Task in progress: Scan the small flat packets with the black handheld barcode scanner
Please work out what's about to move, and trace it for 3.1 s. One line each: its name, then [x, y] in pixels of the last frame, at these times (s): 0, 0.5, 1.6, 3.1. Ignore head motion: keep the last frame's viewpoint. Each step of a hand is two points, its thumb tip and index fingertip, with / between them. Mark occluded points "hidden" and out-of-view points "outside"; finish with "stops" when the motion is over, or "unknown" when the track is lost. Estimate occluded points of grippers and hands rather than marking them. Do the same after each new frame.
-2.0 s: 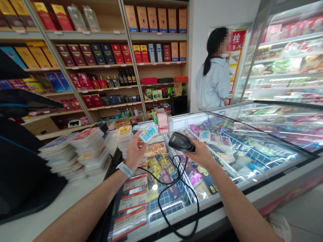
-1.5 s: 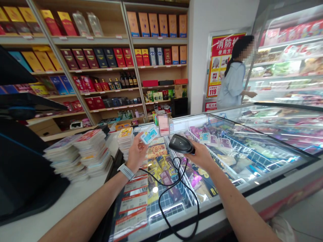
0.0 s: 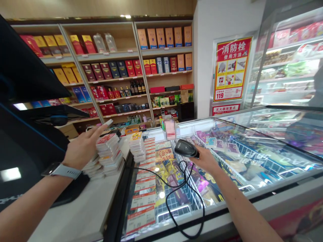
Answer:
small flat blue and white packet: hidden [83, 139] [87, 144] [87, 144]

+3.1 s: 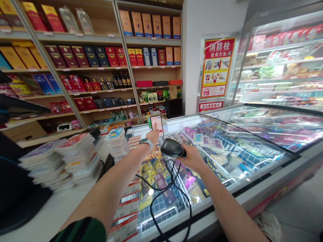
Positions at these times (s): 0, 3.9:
small flat blue and white packet: [198, 138] [164, 147]
left hand: [156, 138]/[158, 134] [161, 150]/[166, 141]
right hand: [178, 156]/[177, 152] [179, 152]/[179, 146]

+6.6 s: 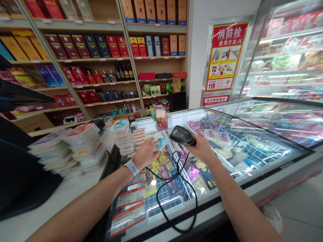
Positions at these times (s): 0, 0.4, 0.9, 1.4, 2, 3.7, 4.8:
left hand: [158, 150]/[159, 143] [158, 147]/[158, 143] [154, 142]/[154, 142] [151, 141]/[151, 139] [150, 141]/[151, 139] unknown

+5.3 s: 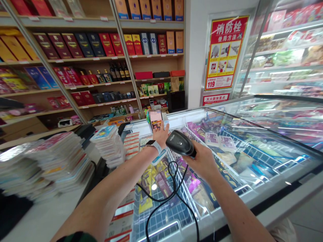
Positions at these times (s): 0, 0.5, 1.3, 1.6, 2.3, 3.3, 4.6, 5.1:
small flat blue and white packet: hidden hidden [157, 158] [154, 161] [144, 160] [146, 158] [143, 150] [138, 144]
left hand: [170, 133]/[168, 125] [171, 141]/[170, 133] [155, 165]/[157, 154] [153, 168]/[156, 158] [143, 157]/[145, 163] [142, 161]/[142, 162] [139, 156]/[139, 144] [135, 152]/[132, 140]

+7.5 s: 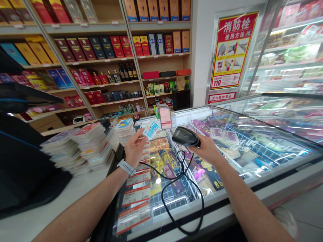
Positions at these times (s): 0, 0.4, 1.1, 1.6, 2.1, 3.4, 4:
small flat blue and white packet: [151, 130] [152, 130] [153, 129] [147, 123] [124, 115] [64, 130] [62, 132]
left hand: [147, 138]/[143, 129] [148, 138]/[143, 129] [148, 138]/[145, 130] [140, 132]/[134, 121] [116, 126]/[118, 119] [59, 139]/[65, 131] [106, 152]/[111, 141]

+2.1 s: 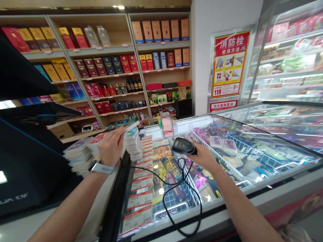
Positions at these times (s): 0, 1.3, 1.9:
small flat blue and white packet: [131, 126] [83, 139] [83, 141]
left hand: [125, 136]/[126, 129] [79, 146]/[83, 140] [115, 158]/[120, 149]

